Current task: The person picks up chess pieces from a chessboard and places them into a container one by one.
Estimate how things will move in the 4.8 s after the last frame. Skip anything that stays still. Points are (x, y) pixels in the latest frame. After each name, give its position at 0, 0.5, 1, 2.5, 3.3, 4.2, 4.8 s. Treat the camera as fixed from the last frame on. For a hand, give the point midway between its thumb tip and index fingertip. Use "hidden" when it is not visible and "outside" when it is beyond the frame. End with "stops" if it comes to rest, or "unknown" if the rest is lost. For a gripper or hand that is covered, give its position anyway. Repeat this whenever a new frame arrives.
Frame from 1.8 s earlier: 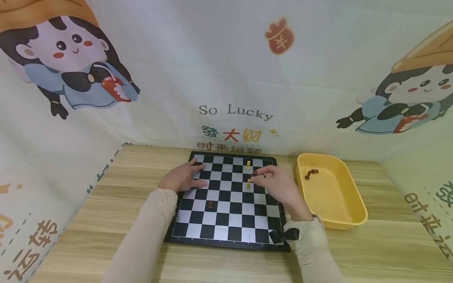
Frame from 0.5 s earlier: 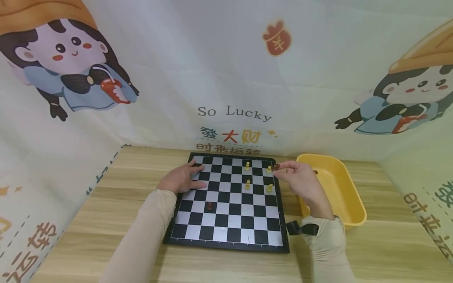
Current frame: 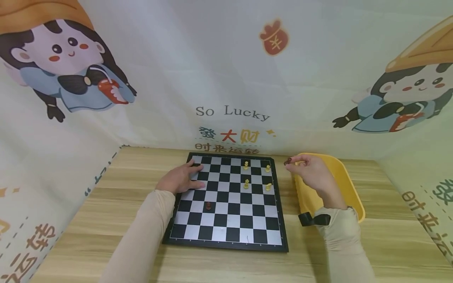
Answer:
dark brown chess pawn: (288, 161) (300, 159) (310, 158) (310, 165) (311, 167) (311, 168) (305, 171)
right hand: (277, 163) (289, 161) (297, 159) (298, 166) stops

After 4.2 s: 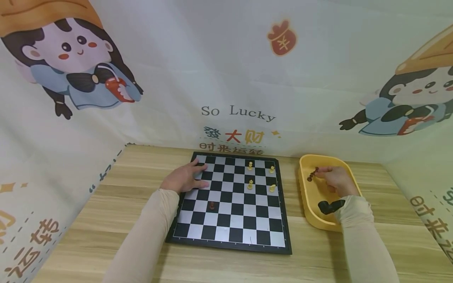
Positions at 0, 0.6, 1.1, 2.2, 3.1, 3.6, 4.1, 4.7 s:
right hand: (303, 171) (304, 168) (299, 161) (264, 162) (236, 175) (218, 186) (206, 194) (204, 200)

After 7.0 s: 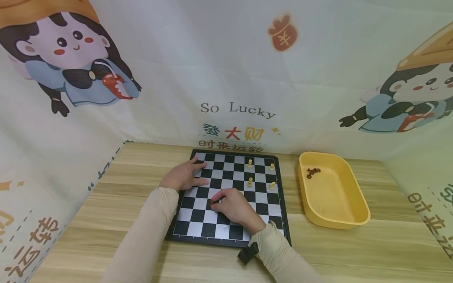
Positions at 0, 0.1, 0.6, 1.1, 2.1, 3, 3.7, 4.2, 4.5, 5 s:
dark brown chess pawn: (212, 203) (213, 203) (213, 202) (219, 195) (247, 174) (272, 164) (290, 161) (303, 160) (310, 156) (317, 157)
right hand: (206, 200) (206, 200) (208, 199) (213, 193) (239, 173) (262, 165) (278, 162) (290, 160) (297, 157) (302, 158)

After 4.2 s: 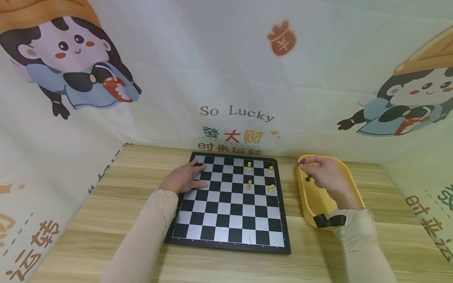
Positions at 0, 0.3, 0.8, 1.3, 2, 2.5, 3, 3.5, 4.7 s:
dark brown chess pawn: (302, 162) (309, 159) (315, 160) (316, 161) (315, 163) (313, 167) (312, 168) stops
right hand: (289, 163) (296, 159) (301, 160) (302, 161) (301, 164) (299, 168) (299, 169) (301, 166) (288, 154)

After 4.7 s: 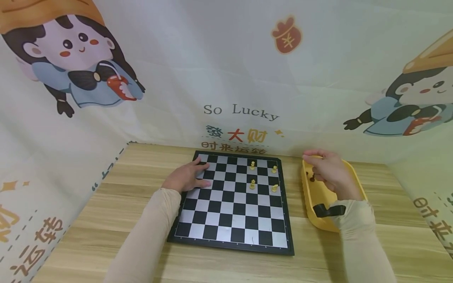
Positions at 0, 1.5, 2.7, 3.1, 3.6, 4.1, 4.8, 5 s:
pale yellow chess pawn: (275, 187) (275, 187) (275, 187) (275, 187) (275, 186) (273, 182) (297, 174) (304, 172)
right hand: (292, 154) (269, 168) (264, 186) (265, 186) (265, 186) (263, 184) (284, 174) (290, 173)

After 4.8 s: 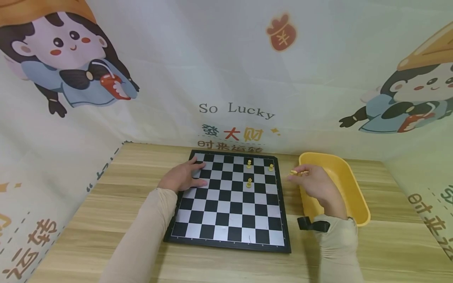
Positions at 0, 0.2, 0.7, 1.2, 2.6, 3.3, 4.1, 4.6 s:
pale yellow chess pawn: (294, 172) (300, 170) (316, 167) (321, 164) (322, 164) (319, 169) (321, 173) (312, 182)
right hand: (280, 173) (287, 171) (300, 166) (305, 162) (306, 166) (304, 171) stops

